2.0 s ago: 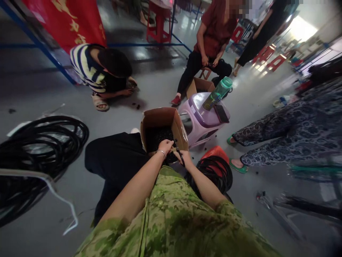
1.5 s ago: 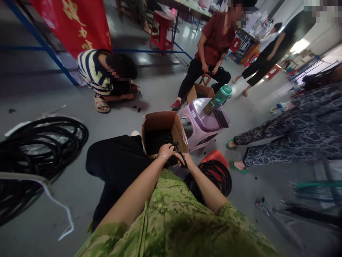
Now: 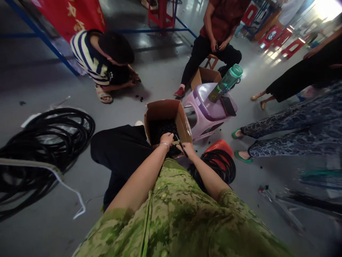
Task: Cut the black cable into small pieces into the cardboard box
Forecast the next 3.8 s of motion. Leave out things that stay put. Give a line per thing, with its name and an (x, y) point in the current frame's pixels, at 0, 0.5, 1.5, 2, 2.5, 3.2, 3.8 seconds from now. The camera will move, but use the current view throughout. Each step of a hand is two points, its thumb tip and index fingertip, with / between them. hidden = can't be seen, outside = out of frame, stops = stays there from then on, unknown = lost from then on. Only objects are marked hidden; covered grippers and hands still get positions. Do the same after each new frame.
black cable: (183, 148) (187, 146) (191, 149) (191, 149) (190, 153) (188, 153) (190, 149)
small dark scissors: (174, 136) (177, 134) (182, 136) stops
left hand: (173, 134)/(176, 136) (177, 134)/(179, 135) (183, 137)/(183, 138) (183, 138)/(184, 138) (181, 138)/(182, 138) stops
right hand: (176, 144)/(182, 150) (180, 142)/(183, 148) (183, 145)/(186, 151) (183, 145)/(187, 150) (182, 148)/(186, 155) (180, 148)/(183, 155) (180, 143)/(183, 150)

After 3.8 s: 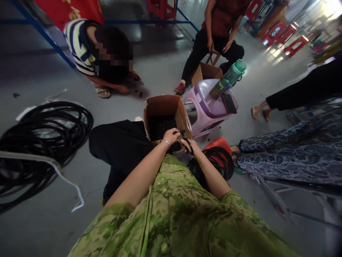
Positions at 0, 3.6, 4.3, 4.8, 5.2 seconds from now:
black cable: (190, 146) (199, 148) (187, 144) (188, 144) (184, 146)
small dark scissors: (181, 133) (174, 128) (177, 131) (178, 133) (176, 134)
left hand: (180, 134)/(180, 134) (175, 129)/(176, 129) (176, 130)/(178, 131) (177, 132)/(180, 134) (175, 133)/(177, 136)
right hand: (180, 140)/(183, 146) (193, 147)/(195, 148) (179, 139)/(180, 143) (179, 138)/(180, 143) (177, 145)/(180, 151)

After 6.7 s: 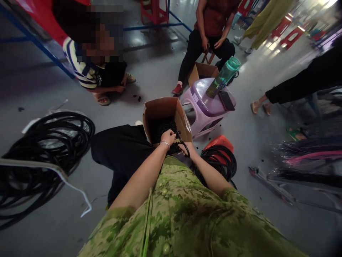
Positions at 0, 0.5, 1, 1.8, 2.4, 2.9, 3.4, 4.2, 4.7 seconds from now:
right hand: (178, 144)/(180, 150) (176, 146)/(180, 151) (179, 142)/(181, 148) (183, 144)/(187, 148) (183, 145)/(188, 150) (181, 143)/(186, 151) (181, 143)/(184, 150) (175, 144)/(180, 151) (176, 144)/(179, 151)

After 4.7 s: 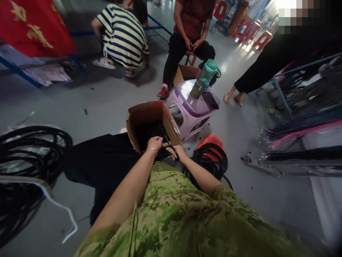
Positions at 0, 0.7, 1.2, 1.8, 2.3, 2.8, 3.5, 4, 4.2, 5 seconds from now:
black cable: (175, 151) (174, 153) (191, 151) (196, 162) (179, 150) stops
left hand: (162, 139)/(164, 140) (161, 137)/(164, 139) (161, 135)/(163, 137) (166, 136)/(166, 139) (167, 136)/(167, 138) (167, 139)/(169, 139) stops
right hand: (165, 148)/(170, 155) (165, 150)/(171, 156) (177, 146)/(180, 152) (191, 159)/(192, 163) (172, 149)/(175, 150) (174, 151)/(177, 152) (174, 151)/(177, 153) stops

